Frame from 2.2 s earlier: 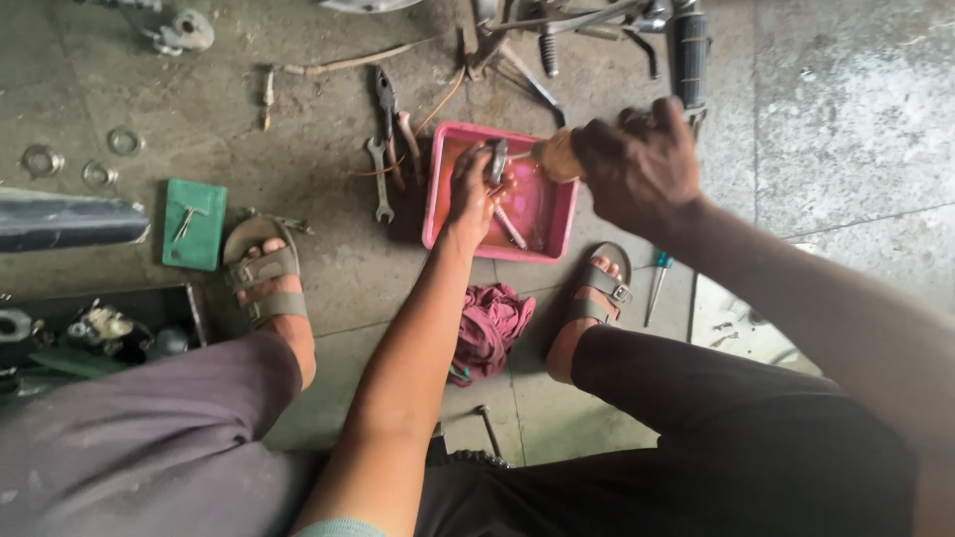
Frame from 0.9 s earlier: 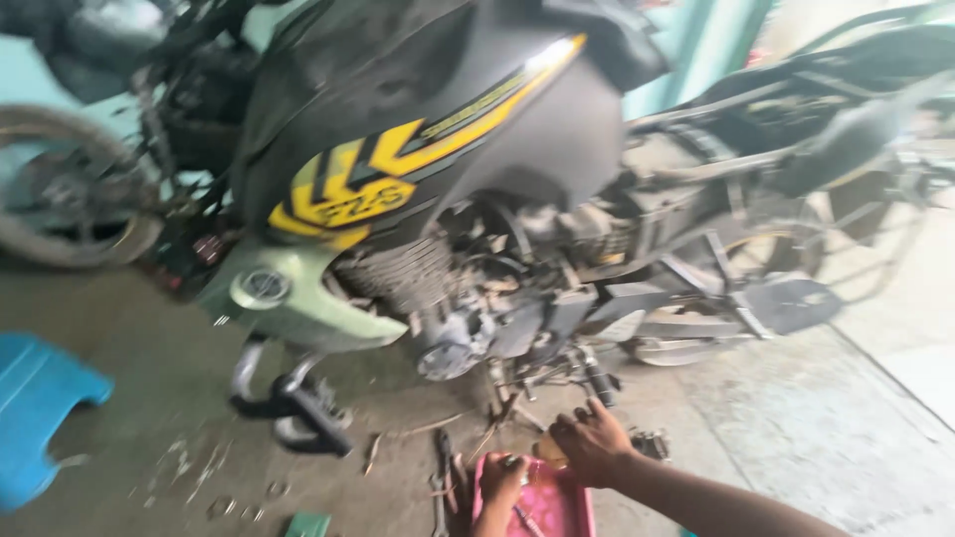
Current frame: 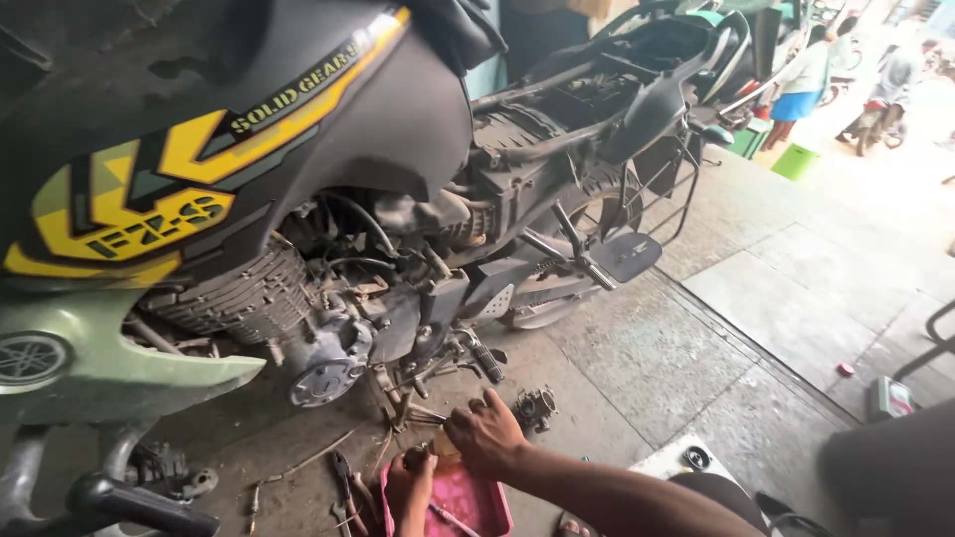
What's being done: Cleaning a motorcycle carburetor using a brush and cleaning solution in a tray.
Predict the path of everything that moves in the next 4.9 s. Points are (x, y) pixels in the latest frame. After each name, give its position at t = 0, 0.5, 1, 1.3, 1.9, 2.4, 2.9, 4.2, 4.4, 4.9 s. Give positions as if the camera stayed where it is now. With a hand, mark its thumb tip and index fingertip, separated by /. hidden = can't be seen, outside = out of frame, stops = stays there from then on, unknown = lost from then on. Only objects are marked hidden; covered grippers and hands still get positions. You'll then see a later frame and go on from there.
plastic squeeze bottle: (446, 445) (448, 449) (448, 437) (449, 438) (445, 435) (454, 428) (453, 428) (450, 423) (449, 424) (458, 420)
metal carburetor float bowl: (415, 459) (415, 462) (414, 457) (418, 451) (419, 454) (417, 446) stops
left hand: (433, 448)/(423, 458) (440, 462)/(412, 455) (435, 446)/(399, 441) (440, 452)/(407, 445) (438, 460)/(408, 443) (440, 441)/(404, 434) (436, 441)/(403, 431) (401, 430)/(421, 447) (404, 432)/(420, 440) (397, 444)/(410, 437)
right hand: (466, 445)/(455, 423) (474, 462)/(456, 426) (472, 453)/(458, 430) (480, 454)/(463, 427) (449, 449)/(450, 427) (472, 426)/(467, 417) (467, 425)/(462, 411) (459, 435)/(460, 410) (465, 427)/(463, 413) (467, 436)/(468, 411)

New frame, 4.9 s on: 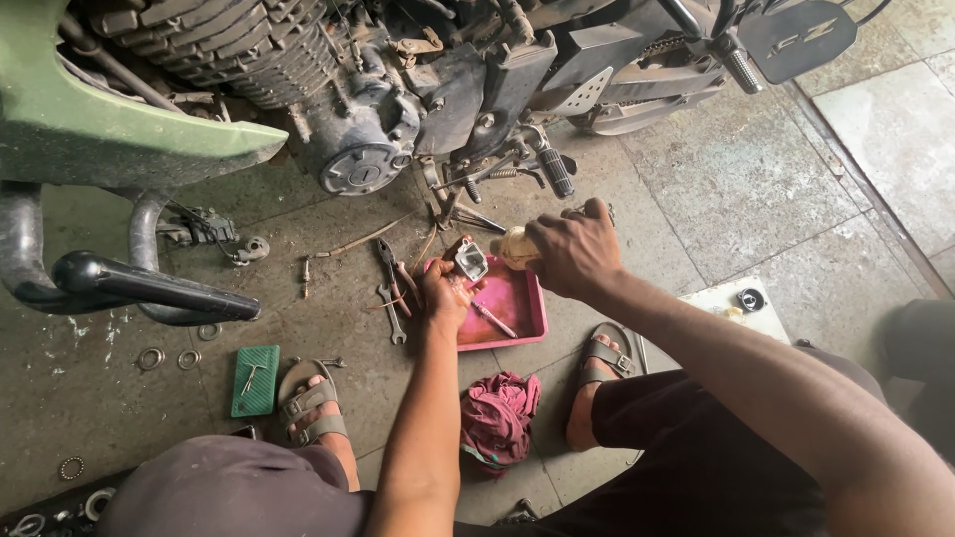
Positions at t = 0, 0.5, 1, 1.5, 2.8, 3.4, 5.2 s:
plastic squeeze bottle: (519, 248) (574, 243) (666, 216) (620, 259) stops
metal carburetor float bowl: (470, 261) (479, 251) (474, 260) (473, 272) (600, 289) (719, 309) (706, 294)
left hand: (446, 259)/(459, 255) (488, 252)/(483, 230) (498, 266)/(479, 239) (500, 275)/(492, 241) (624, 291)/(630, 244) (527, 281)/(517, 251) (496, 295)/(479, 271)
right hand: (529, 266)/(535, 241) (575, 263)/(583, 226) (682, 229)/(670, 202) (615, 275)/(635, 254) (636, 281)/(617, 275) (730, 306)/(742, 316) (891, 409)/(905, 404)

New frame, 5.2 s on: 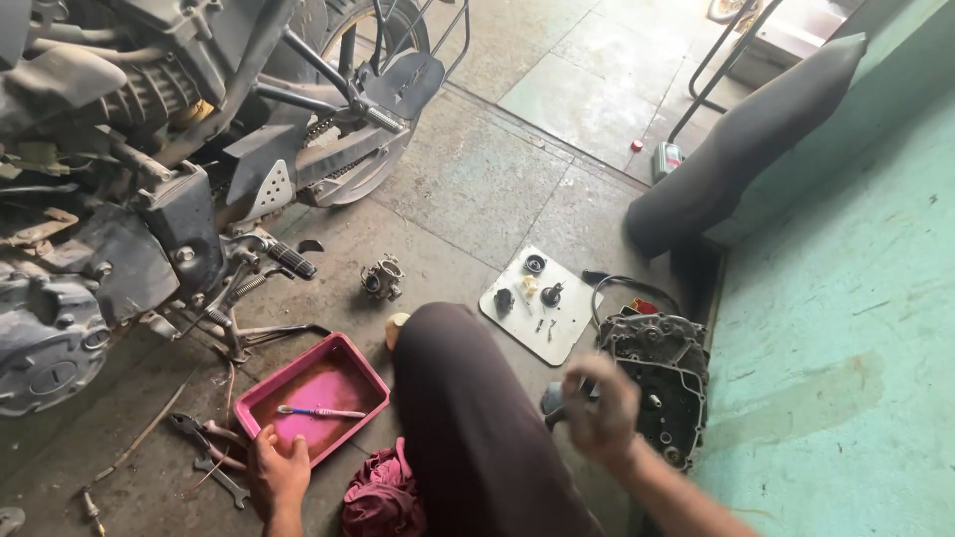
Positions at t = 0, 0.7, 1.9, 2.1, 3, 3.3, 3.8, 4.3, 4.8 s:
carburetor body: (382, 279) (382, 279) (382, 279) (382, 279) (382, 279) (382, 279) (382, 279) (384, 267) (416, 243)
pink cloth rag: (379, 492) (379, 492) (396, 481) (390, 495) (400, 496) (392, 449) (401, 504) (409, 476) (400, 492)
left hand: (300, 435)/(269, 424) (304, 445)/(278, 437) (390, 501)/(387, 476) (401, 504)/(384, 501) (397, 497)/(389, 480) (360, 450)/(370, 446) (414, 485)/(415, 476) (425, 496)/(414, 452) (385, 330)/(347, 298)
right hand: (573, 380)/(573, 374) (526, 417)/(534, 415) (401, 268)/(405, 255) (406, 268)/(408, 260) (429, 280)/(426, 258) (421, 251)/(400, 224) (435, 267)/(404, 247) (380, 267)/(398, 240) (420, 204)/(390, 222)

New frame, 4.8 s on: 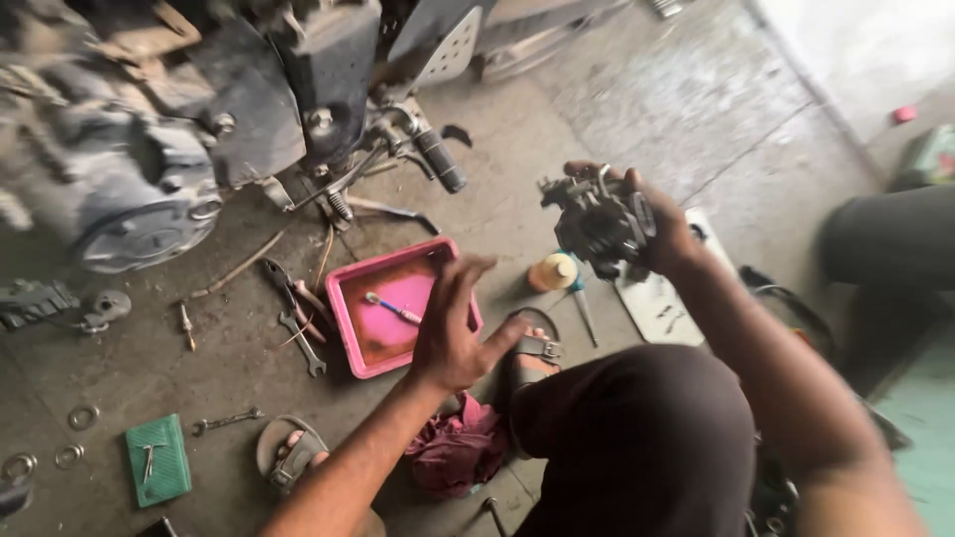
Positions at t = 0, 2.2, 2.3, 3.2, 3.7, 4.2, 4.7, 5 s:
carburetor body: (601, 221) (392, 510) (368, 509) (239, 496) (258, 460) (245, 457) (335, 390) (320, 382)
right hand: (634, 171)/(570, 169) outside/(405, 452) outside/(392, 470) (877, 496)/(796, 314) outside/(714, 313) (910, 175)/(900, 125) outside outside

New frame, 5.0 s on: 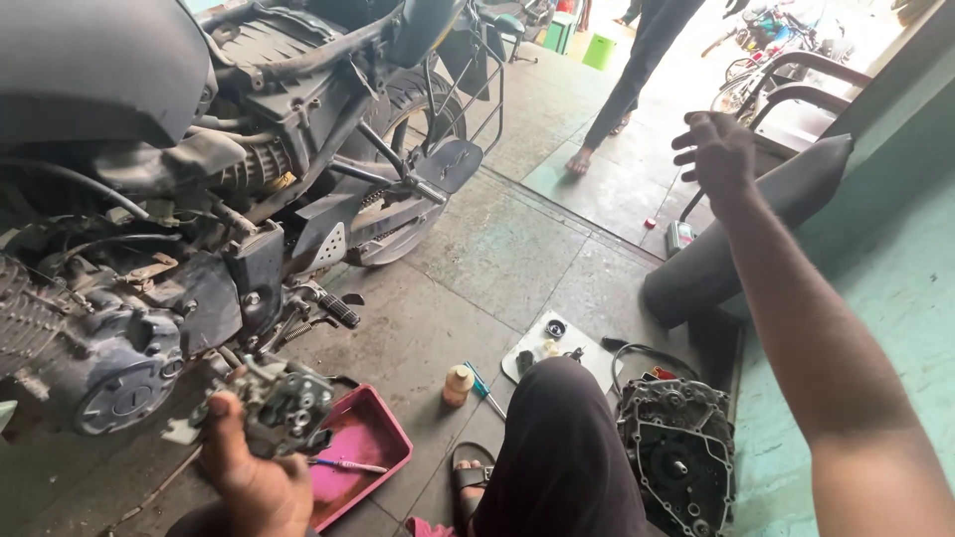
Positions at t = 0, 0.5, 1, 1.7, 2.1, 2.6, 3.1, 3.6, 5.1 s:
carburetor body: (278, 406) (253, 428) (252, 430) (75, 504) outside outside (252, 512) (343, 489) (348, 480)
green-handled screwdriver: hidden hidden (616, 71) (390, 454) (364, 530) (376, 532) (480, 487) (502, 480) (522, 450)
left hand: (215, 401)/(241, 378) (183, 422)/(218, 397) (193, 426)/(216, 396) outside outside outside (217, 527)/(228, 483) (309, 476)/(334, 466) (353, 468)/(331, 459)
right hand: (700, 118)/(687, 118) (681, 82)/(661, 81) (631, 58)/(600, 58) (407, 461)/(382, 435) (383, 532)/(345, 519) outside/(364, 531) (485, 496)/(471, 479) (512, 474)/(488, 459) (529, 454)/(512, 438)

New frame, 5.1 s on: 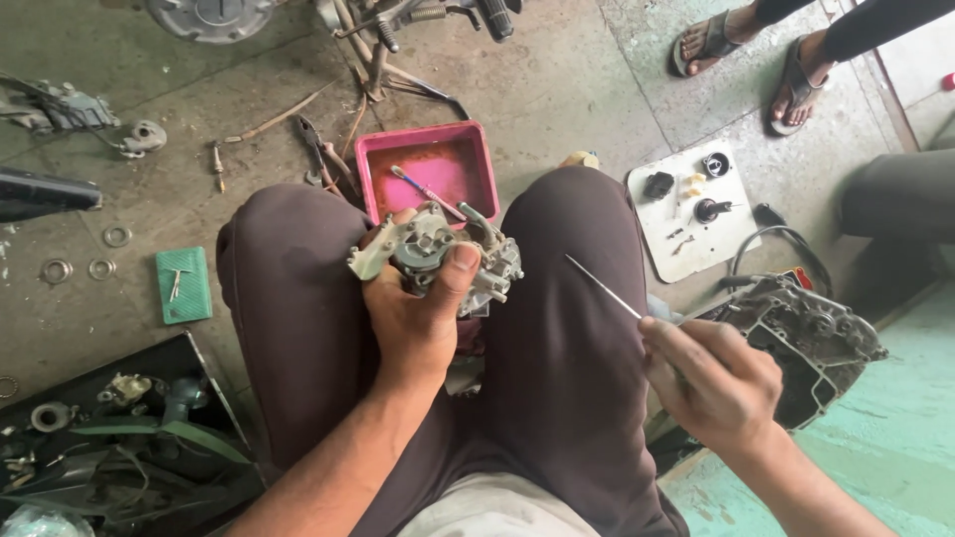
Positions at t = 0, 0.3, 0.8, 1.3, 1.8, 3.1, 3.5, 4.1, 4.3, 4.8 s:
carburetor body: (452, 258) (447, 260) (445, 266) (468, 308) (446, 289) hidden hidden (457, 306) (477, 300) (488, 294)
green-handled screwdriver: (657, 331) (673, 333) (688, 338) (700, 330) (647, 373) hidden hidden (594, 344) (649, 391) (687, 389)
left hand: (468, 252)/(438, 220) (457, 249)/(431, 219) (420, 237)/(442, 230) (429, 277)/(447, 233) (411, 278)/(431, 244) unknown
right hand: (659, 337)/(656, 314) (671, 347)/(673, 321) (683, 335)/(682, 313) (702, 334)/(712, 313) (661, 367)/(649, 339) unknown

